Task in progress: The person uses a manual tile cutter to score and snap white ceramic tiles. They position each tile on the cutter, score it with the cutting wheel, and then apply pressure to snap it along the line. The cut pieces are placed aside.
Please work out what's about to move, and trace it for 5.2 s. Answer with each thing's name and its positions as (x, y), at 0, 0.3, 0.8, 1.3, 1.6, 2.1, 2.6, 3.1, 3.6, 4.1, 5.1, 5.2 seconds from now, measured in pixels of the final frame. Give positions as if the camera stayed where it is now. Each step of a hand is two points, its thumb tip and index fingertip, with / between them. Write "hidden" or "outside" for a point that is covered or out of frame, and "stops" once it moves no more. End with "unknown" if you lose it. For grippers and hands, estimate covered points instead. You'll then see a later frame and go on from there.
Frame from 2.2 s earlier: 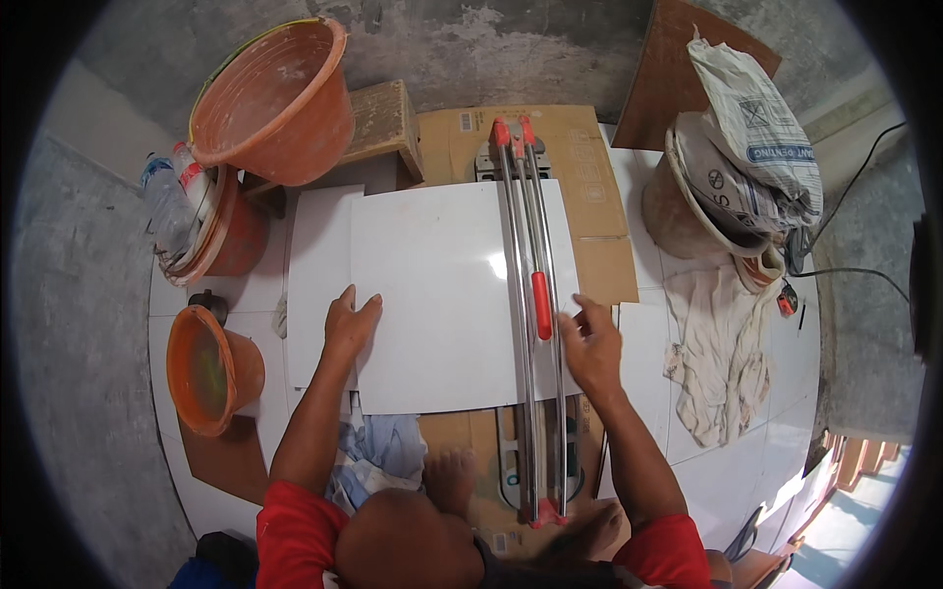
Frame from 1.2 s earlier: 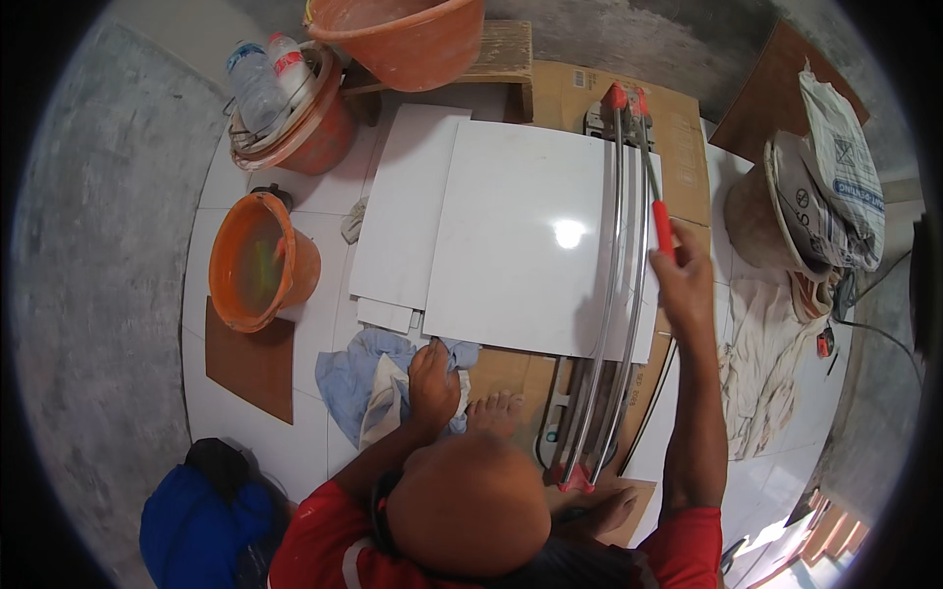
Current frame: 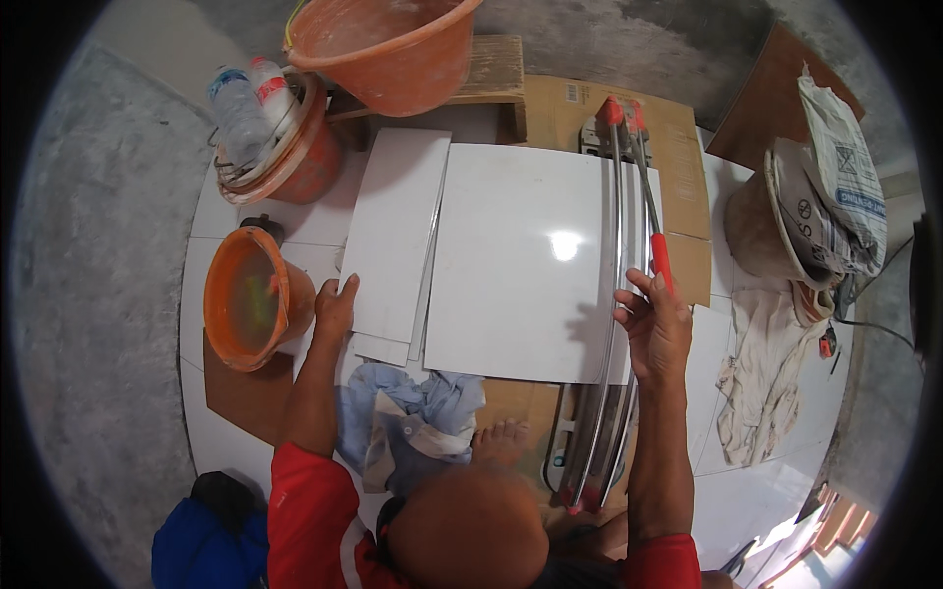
large white ceramic tile: (545, 261) (545, 261) (549, 262) (550, 264) (549, 263) (552, 261) (549, 258) (576, 258) (577, 261) (579, 259) stops
red-handled tile cutter lever: (662, 262) (663, 259) (665, 257) (634, 287) (630, 288) (636, 287) (671, 252) (678, 253) (670, 259) (666, 262) (651, 283) (651, 283)
left hand: (357, 276)/(345, 285) (392, 320)/(361, 285) (459, 385)/(432, 338) (459, 390)/(421, 335) (461, 375)/(417, 325) (467, 361)/(421, 317) (470, 361)/(427, 314) (492, 348)/(452, 302) (473, 373)/(444, 318) (465, 354)/(439, 295) (458, 370)/(437, 321) (454, 365)/(440, 320)
right hand: (662, 273)/(651, 261) (667, 272)/(654, 261) (666, 269)/(652, 260) (650, 300)/(642, 298) (630, 323)/(656, 305) (629, 314)/(646, 290) (666, 277)/(681, 240) (670, 274)/(681, 236) (660, 283)/(673, 248) (658, 287)/(670, 254) (671, 312)/(672, 315) (671, 304)/(671, 311)

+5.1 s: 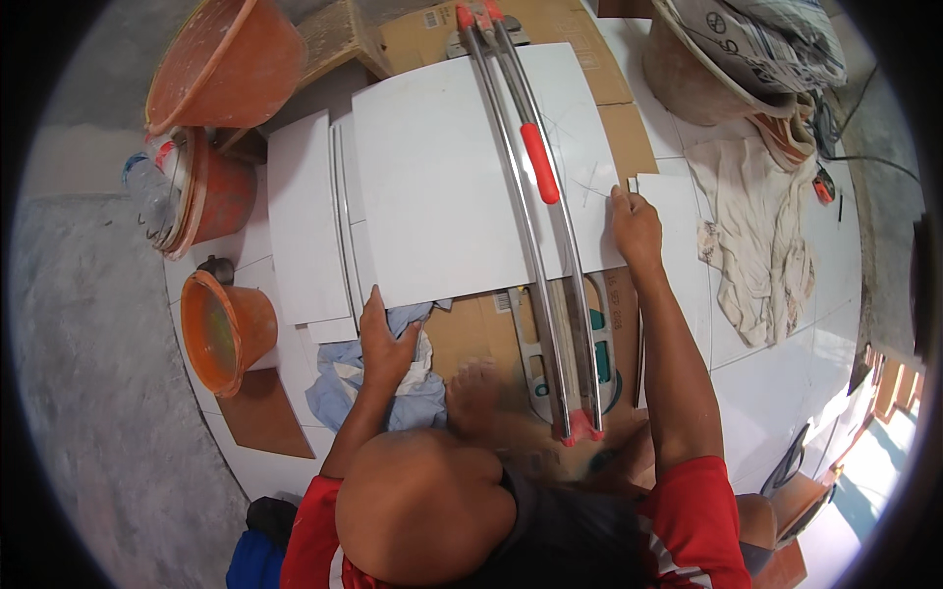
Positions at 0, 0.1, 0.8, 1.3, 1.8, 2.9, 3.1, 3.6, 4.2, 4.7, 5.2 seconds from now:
blue and white cloth: (368, 383) (368, 383) (368, 383) (368, 383) (369, 353) (362, 314) stops
left hand: (413, 326)/(374, 287) (408, 323)/(376, 285) (407, 314)/(387, 280) (409, 315)/(393, 281) (386, 304)/(374, 280) (341, 254)/(325, 232) (342, 260)/(322, 234) (417, 225)/(394, 190) (466, 316)/(438, 248) unknown
right hand: (615, 192)/(623, 196) (612, 183)/(622, 192) (619, 186)/(631, 185) (493, 285)/(479, 304) (517, 267)/(495, 287) (513, 274)/(490, 296) (511, 273)/(489, 295) (503, 273)/(483, 295) (614, 257)/(637, 229) (638, 287)/(657, 249) (572, 221)/(586, 200)

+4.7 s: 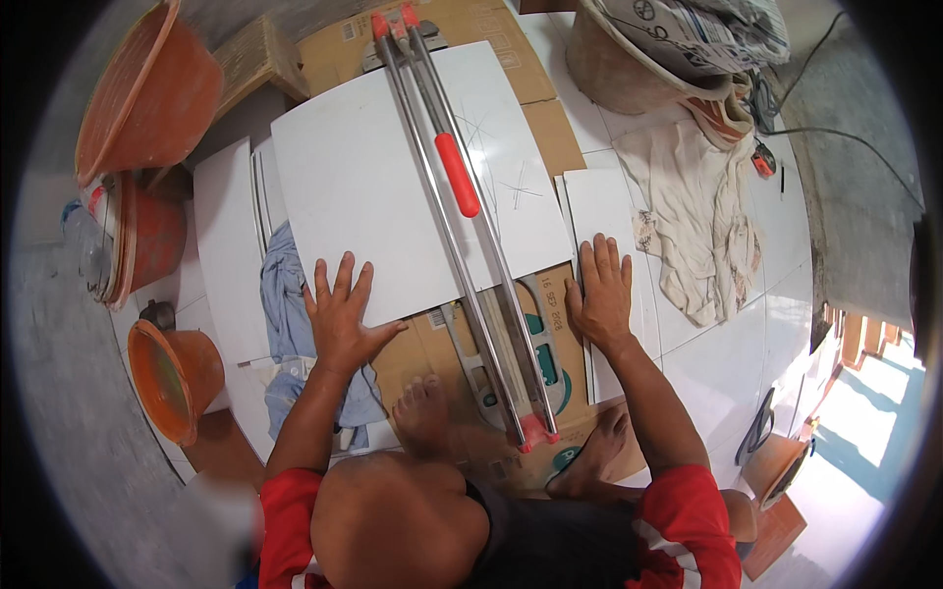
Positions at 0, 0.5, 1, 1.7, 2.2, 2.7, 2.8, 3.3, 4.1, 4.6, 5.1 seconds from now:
red-handled tile cutter lever: (457, 174) (457, 174) (448, 110) (451, 134) (458, 171) (458, 171) (458, 171) (458, 171) (459, 171) (432, 92) (460, 96)
right hand: (575, 284)/(590, 244) (496, 229)/(509, 205) (432, 146)/(449, 114) (442, 180)/(460, 135) (535, 162)/(556, 152) (518, 170)/(543, 169) (519, 171)/(544, 170) (524, 164)/(546, 168) (478, 191)/(502, 168) (436, 103)/(436, 107) (434, 65)/(445, 86)

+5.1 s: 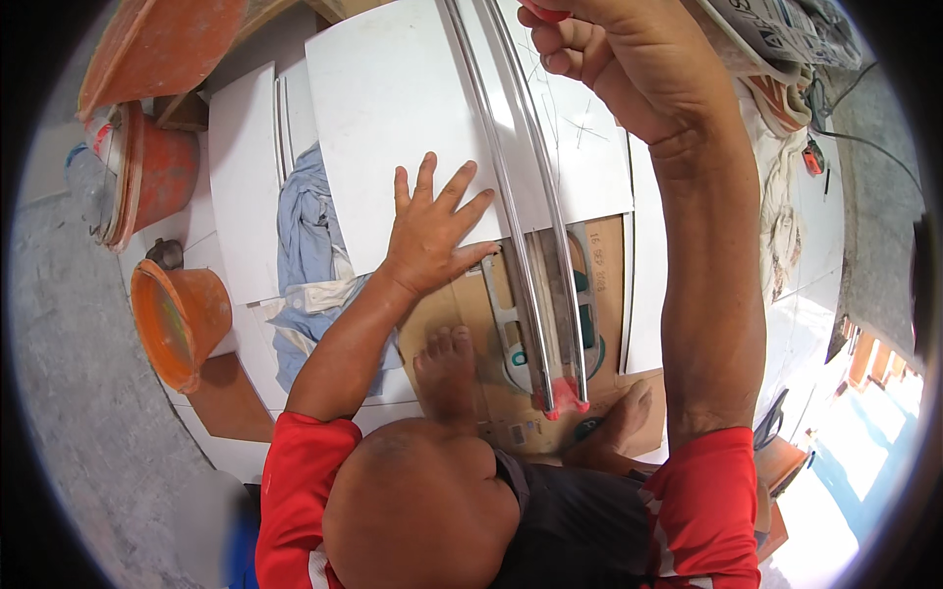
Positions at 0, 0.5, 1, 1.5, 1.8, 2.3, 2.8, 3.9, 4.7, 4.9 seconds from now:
red-handled tile cutter lever: (545, 9) (529, 8) (539, 9) outside outside outside outside outside stops
left hand: (491, 247)/(489, 195) (457, 217)/(446, 165) (321, 95)/(319, 101) (320, 95)/(322, 101) (317, 96)/(319, 102) (312, 98)/(315, 103) (310, 98)/(315, 103) (319, 98)/(319, 103) (509, 254)/(511, 197) (509, 242)/(522, 199)

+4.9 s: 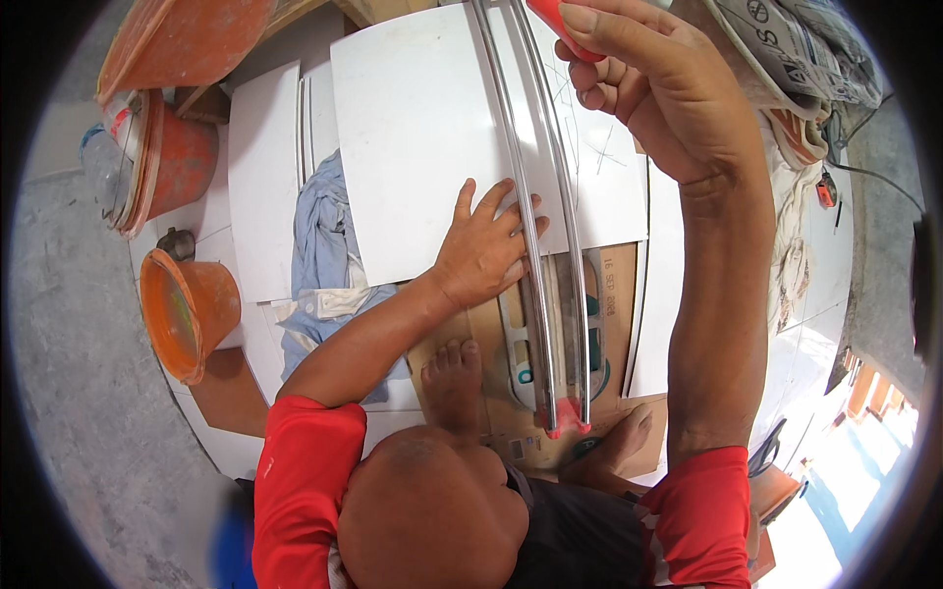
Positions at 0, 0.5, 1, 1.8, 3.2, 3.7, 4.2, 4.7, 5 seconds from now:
left hand: (526, 262)/(541, 220) (527, 257)/(541, 219) (372, 143)/(337, 131) (352, 111)/(338, 114) (510, 269)/(517, 224) (513, 261)/(522, 235) (513, 265)/(522, 234) (485, 119)/(465, 79) (507, 13)/outside
right hand: (574, 3)/(556, 10) (570, 3)/(552, 13) (578, 6)/(550, 14) (569, 8)/(557, 15) (567, 10)/(554, 16) (566, 12)/(555, 18) (568, 9)/(554, 17) (573, 25)/(560, 28) (563, 48)/(559, 33)

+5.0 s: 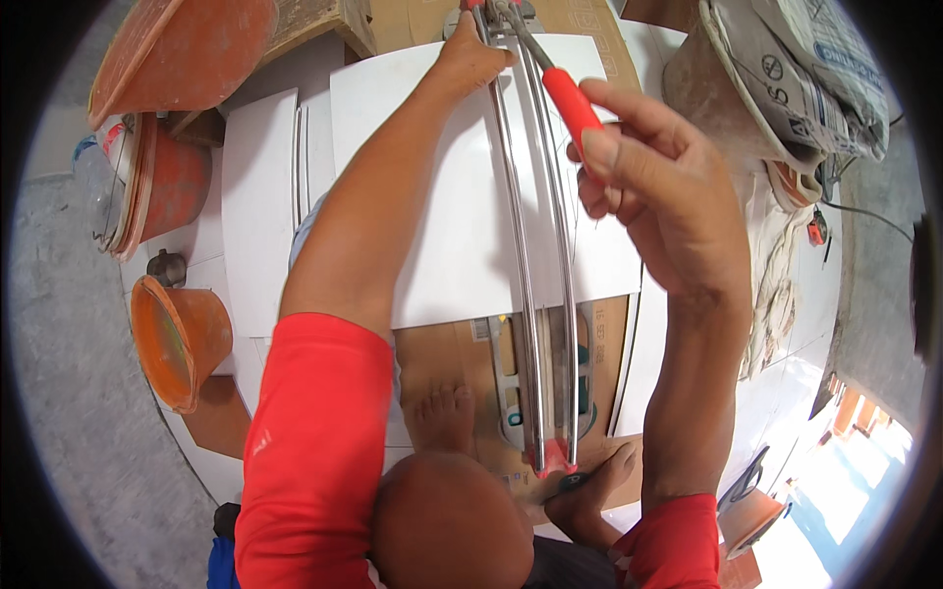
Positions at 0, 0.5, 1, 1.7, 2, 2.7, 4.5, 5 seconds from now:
red-handled tile cutter lever: (576, 113) (579, 161) (570, 186) (583, 230) stops
left hand: (516, 53)/(490, 26) (512, 69)/(499, 58) (517, 75)/(499, 61) (529, 67)/(512, 73) (523, 67)/(505, 75) (520, 65)/(504, 74) (518, 64)/(501, 72) (513, 60)/(497, 69)
right hand: (589, 138)/(578, 101) (588, 211)/(592, 146) (572, 239)/(580, 169) (635, 120)/(638, 128) (616, 111)/(619, 135) (617, 108)/(622, 138) (544, 315)/(596, 256) (541, 311)/(595, 252)

